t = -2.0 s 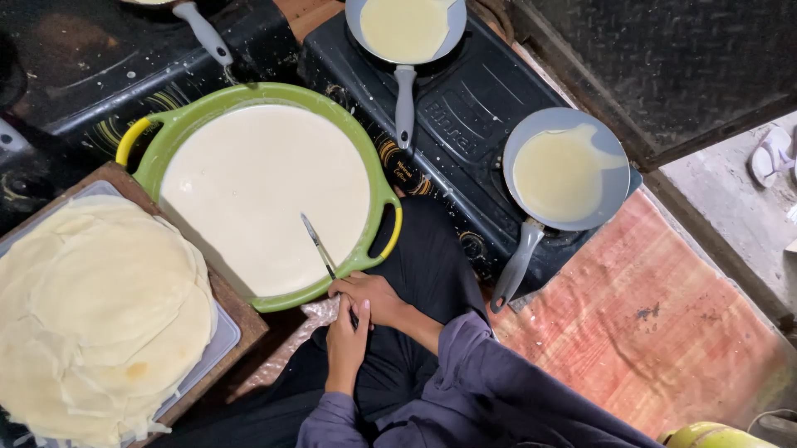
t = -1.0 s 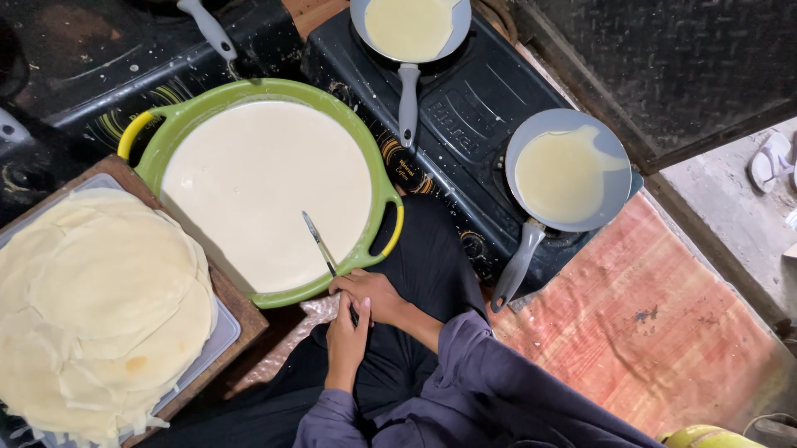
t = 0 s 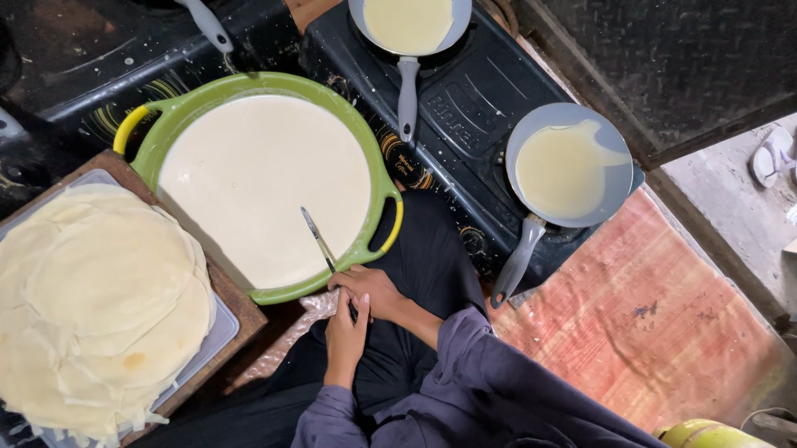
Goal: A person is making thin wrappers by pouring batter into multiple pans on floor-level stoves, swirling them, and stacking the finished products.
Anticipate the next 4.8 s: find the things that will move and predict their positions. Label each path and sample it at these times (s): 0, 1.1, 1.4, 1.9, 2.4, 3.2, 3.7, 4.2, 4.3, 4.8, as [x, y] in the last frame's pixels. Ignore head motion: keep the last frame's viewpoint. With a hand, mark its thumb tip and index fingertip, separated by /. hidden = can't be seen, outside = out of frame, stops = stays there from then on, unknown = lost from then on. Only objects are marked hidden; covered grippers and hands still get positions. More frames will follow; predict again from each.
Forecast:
metal ladle with a black handle: [320, 243] [320, 241] [319, 241] [314, 258] [313, 252] [310, 248] [300, 223] [304, 218] [305, 218] [311, 223]
large gray frying pan: [568, 165] [568, 165] [568, 165] [568, 165] [572, 162] [581, 155] [557, 166] stops
left hand: [366, 297]/[359, 308] [369, 293]/[359, 308] [371, 300]/[380, 315] [348, 290]/[362, 326] [355, 288]/[370, 325] stops
right hand: [341, 291]/[333, 288] [337, 302]/[333, 291] [351, 308]/[339, 301] [449, 335]/[431, 339] [506, 261]/[512, 277] [620, 271]/[621, 283] [638, 253]/[640, 258] [644, 232]/[655, 243] [643, 233]/[653, 239] [648, 221]/[660, 206]

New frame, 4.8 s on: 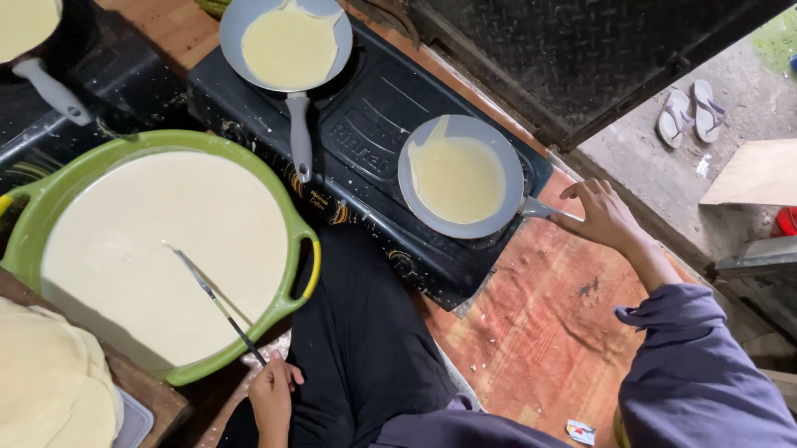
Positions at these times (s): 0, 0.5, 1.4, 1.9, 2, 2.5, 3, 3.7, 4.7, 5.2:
metal ladle with a black handle: [209, 292] [223, 321] [217, 305] [215, 309] [216, 311] [226, 321] [229, 325] [224, 325] [219, 324] [218, 323]
left hand: [275, 352]/[300, 385] [268, 358]/[298, 392] [275, 352]/[301, 386] [273, 356]/[298, 389] [272, 356]/[297, 389] [268, 357]/[297, 386] [268, 353]/[288, 383] [269, 352]/[287, 372] stops
right hand: [553, 219]/[563, 201] [546, 227]/[558, 212] [561, 208]/[566, 210] [565, 217]/[573, 193] [565, 213]/[575, 185] [383, 352]/[403, 352] [345, 350]/[368, 361] [340, 350]/[361, 360] stops

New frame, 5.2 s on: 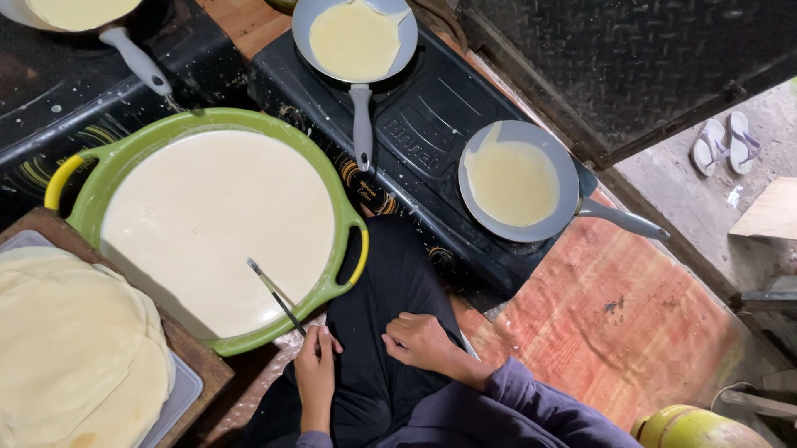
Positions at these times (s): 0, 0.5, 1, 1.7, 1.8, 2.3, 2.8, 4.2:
metal ladle with a black handle: [275, 295] [275, 294] [272, 292] [270, 294] [270, 299] [255, 331] [250, 355] [236, 352]
left hand: [324, 328]/[335, 350] [324, 327]/[336, 351] [325, 328]/[336, 350] [315, 339]/[319, 314] [311, 334]/[302, 312] [278, 351]/[261, 331] [278, 357]/[275, 343] [287, 368]/[288, 351]
right hand: [386, 333]/[405, 344] [386, 332]/[405, 344] [386, 334]/[404, 343] [386, 331]/[403, 343] [384, 331]/[402, 342] [382, 334]/[399, 345] [270, 434]/[296, 437] outside

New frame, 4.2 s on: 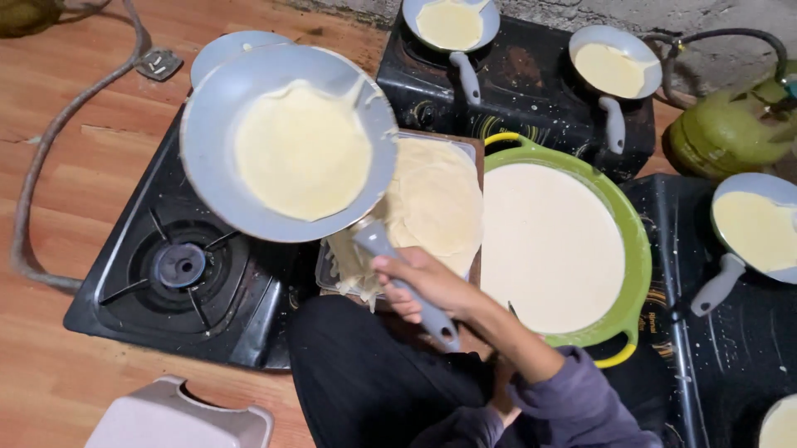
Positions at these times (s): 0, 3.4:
large gray frying pan: [289, 142] [121, 266]
gray frying pan: [228, 52] [292, 75]
right hand: [377, 259]/[384, 280] [388, 164]/[390, 185]

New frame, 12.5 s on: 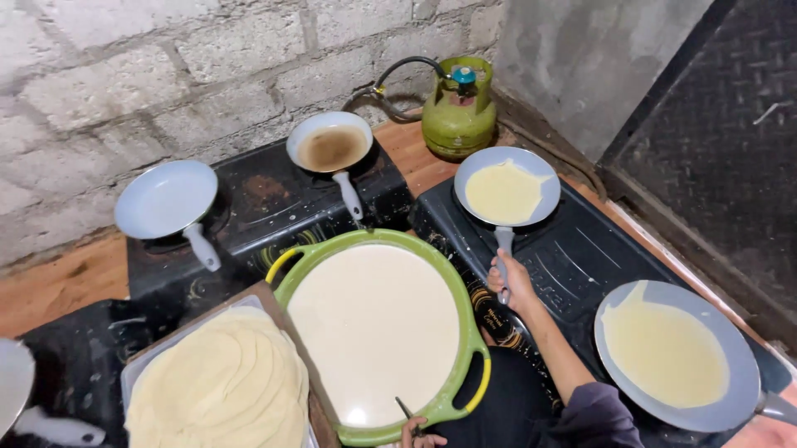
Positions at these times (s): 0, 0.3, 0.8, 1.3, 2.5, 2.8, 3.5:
metal ladle with a black handle: [407, 412] [395, 414] [386, 422] [385, 418] [396, 412] [398, 406] [400, 417]
large gray frying pan: [676, 355] [676, 355] [676, 355] [676, 355] [676, 355] [676, 355] [656, 351]
small gray frying pan with a green underside: [507, 187] [437, 200] [160, 362] [92, 386] [511, 183] [516, 185] [515, 191]
left hand: [429, 433]/[423, 422] [418, 447]/[412, 419] outside/[408, 424] [408, 436]/[409, 419] [416, 436]/[411, 420] [417, 430]/[411, 413] [415, 437]/[410, 418]
right hand: [497, 251]/[495, 264] [464, 280]/[464, 293] [299, 376]/[304, 394] [268, 378]/[278, 362] [496, 249]/[494, 260] [502, 255]/[494, 262] [796, 443]/outside

